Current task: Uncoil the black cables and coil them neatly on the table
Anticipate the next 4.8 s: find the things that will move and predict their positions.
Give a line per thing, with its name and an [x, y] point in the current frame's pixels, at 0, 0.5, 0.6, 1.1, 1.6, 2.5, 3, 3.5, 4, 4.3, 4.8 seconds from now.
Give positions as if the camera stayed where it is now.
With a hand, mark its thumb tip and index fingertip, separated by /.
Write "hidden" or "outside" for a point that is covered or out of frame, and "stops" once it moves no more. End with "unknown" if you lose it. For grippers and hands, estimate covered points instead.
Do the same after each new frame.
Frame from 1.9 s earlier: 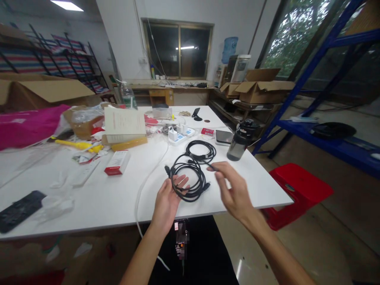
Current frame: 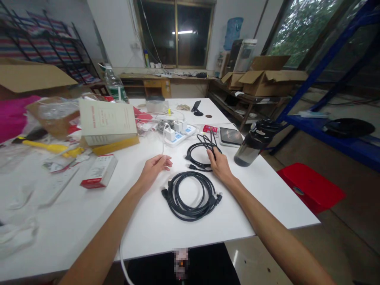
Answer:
black cable: [207, 144] [222, 105] [228, 89] [168, 117] [200, 128] [169, 157] [164, 160] [156, 165] [167, 155] [177, 145] [182, 160]
left hand: [168, 157]/[171, 159] [167, 158]/[170, 154] [167, 158]/[170, 154] [163, 155]/[170, 153] [162, 155]/[169, 154] [163, 155]/[166, 153] [165, 155]/[168, 154] [162, 161]/[168, 161] [166, 157]/[169, 156] [137, 144]/[155, 142] [172, 159]/[174, 164]

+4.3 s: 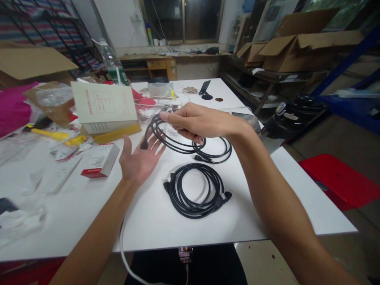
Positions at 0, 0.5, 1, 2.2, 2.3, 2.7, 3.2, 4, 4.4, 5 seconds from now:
black cable: [173, 135] [184, 152] [185, 126] [183, 173] [184, 172] [184, 173] [184, 175] [188, 182] stops
black cable: [213, 148] [213, 148] [213, 148] [213, 148] [213, 148] [213, 148] [213, 148] [212, 143] [216, 142] [216, 139]
left hand: [130, 132]/[153, 130] [172, 150]/[176, 155] [185, 167]/[183, 152] [181, 162]/[180, 161] [179, 161]/[180, 161] [167, 148]/[174, 153] [178, 160]/[180, 155] [179, 165]/[181, 156] [181, 166]/[184, 158] [180, 163]/[183, 158]
right hand: [155, 117]/[182, 136] [170, 141]/[185, 147] [172, 98]/[191, 114] [177, 219]/[187, 190] [178, 221]/[187, 192] [177, 213]/[184, 192] [174, 215]/[185, 195] [200, 157]/[205, 154] [201, 153]/[206, 151] [203, 149]/[208, 147]

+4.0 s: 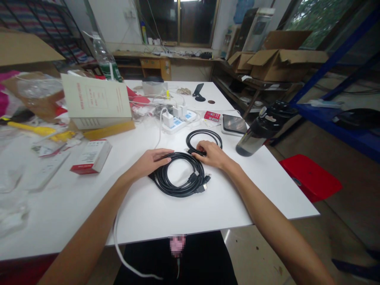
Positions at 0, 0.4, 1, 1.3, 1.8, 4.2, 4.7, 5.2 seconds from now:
black cable: [204, 142] [208, 141] [209, 138] [207, 130] [169, 122] [178, 134] [180, 137] [176, 137]
left hand: [174, 160]/[176, 153] [176, 162]/[178, 154] [175, 159]/[177, 154] [168, 150]/[171, 147] [150, 136]/[153, 138] [157, 141]/[163, 140] stops
right hand: [193, 154]/[198, 152] [194, 150]/[199, 149] [196, 147]/[201, 146] [195, 138]/[199, 136] [153, 129]/[155, 128] [183, 152]/[178, 153] [167, 158]/[169, 147] [169, 156]/[169, 148]

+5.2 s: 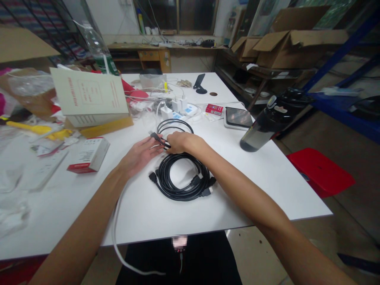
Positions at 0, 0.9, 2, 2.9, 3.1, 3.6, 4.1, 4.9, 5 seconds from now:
black cable: hidden hidden hidden hidden hidden hidden [181, 178] [189, 159] [195, 149]
black cable: [182, 176] [182, 176] [182, 176] [182, 176] [182, 176] [182, 176] [182, 176] [189, 158] [195, 148]
black cable: [174, 133] [175, 138] [176, 171] [174, 175] [172, 173] [173, 177] [180, 175] [189, 157] [195, 147]
black cable: hidden hidden hidden hidden hidden hidden [182, 180] [190, 161] [196, 151]
left hand: [156, 139]/[163, 136] [155, 138]/[160, 140] [172, 162]/[175, 156] [169, 156]/[173, 150] [163, 147]/[171, 148] [163, 146]/[172, 148] [171, 157]/[174, 149] [165, 144]/[165, 140] [160, 140]/[160, 139]
right hand: [168, 153]/[169, 145] [164, 139]/[168, 138] [169, 207]/[180, 197] [172, 197]/[176, 191] [174, 205]/[166, 194] [175, 165]/[179, 159] [179, 155]/[182, 145] [196, 145]/[190, 136] [204, 139]/[200, 130]

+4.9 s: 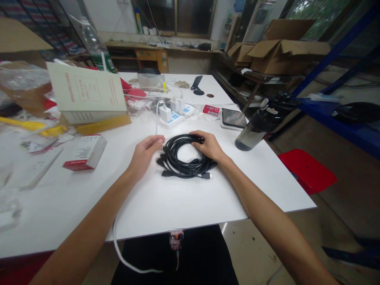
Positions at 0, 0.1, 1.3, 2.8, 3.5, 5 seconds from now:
black cable: [188, 157] [193, 148] [199, 143] stops
black cable: [188, 155] [193, 146] [203, 133] stops
black cable: [188, 154] [193, 145] [199, 140] [199, 138] [202, 131] hidden
black cable: [188, 158] [194, 149] [200, 144] stops
left hand: [165, 141]/[165, 138] [160, 138]/[160, 136] [144, 133]/[146, 134] [141, 132]/[144, 132] [141, 133]/[143, 132] [142, 133]/[147, 132]
right hand: [194, 144]/[189, 135] [202, 138]/[198, 129] [218, 121]/[215, 123] [183, 159]/[194, 148] [192, 148]/[193, 141] unknown

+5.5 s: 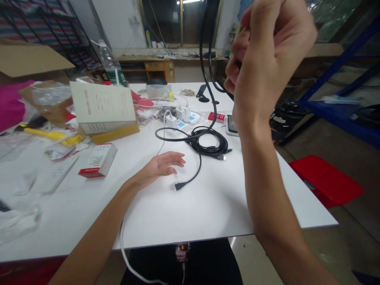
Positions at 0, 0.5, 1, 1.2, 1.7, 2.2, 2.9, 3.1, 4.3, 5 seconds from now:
black cable: [208, 141] [208, 141] [208, 141] [208, 141] [208, 141] [208, 141] [208, 141] [208, 141] [206, 140] [233, 86]
black cable: hidden [193, 118] [199, 136] [200, 136] [189, 143] [188, 162] [186, 174] [185, 177] stops
left hand: [175, 170]/[183, 157] [193, 190]/[198, 181] [188, 186]/[193, 179] [188, 186]/[192, 180] [187, 189]/[192, 183] [180, 193]/[185, 184] [172, 153]/[173, 151] [180, 161]/[180, 157] [174, 155]/[177, 153] [174, 154]/[175, 153]

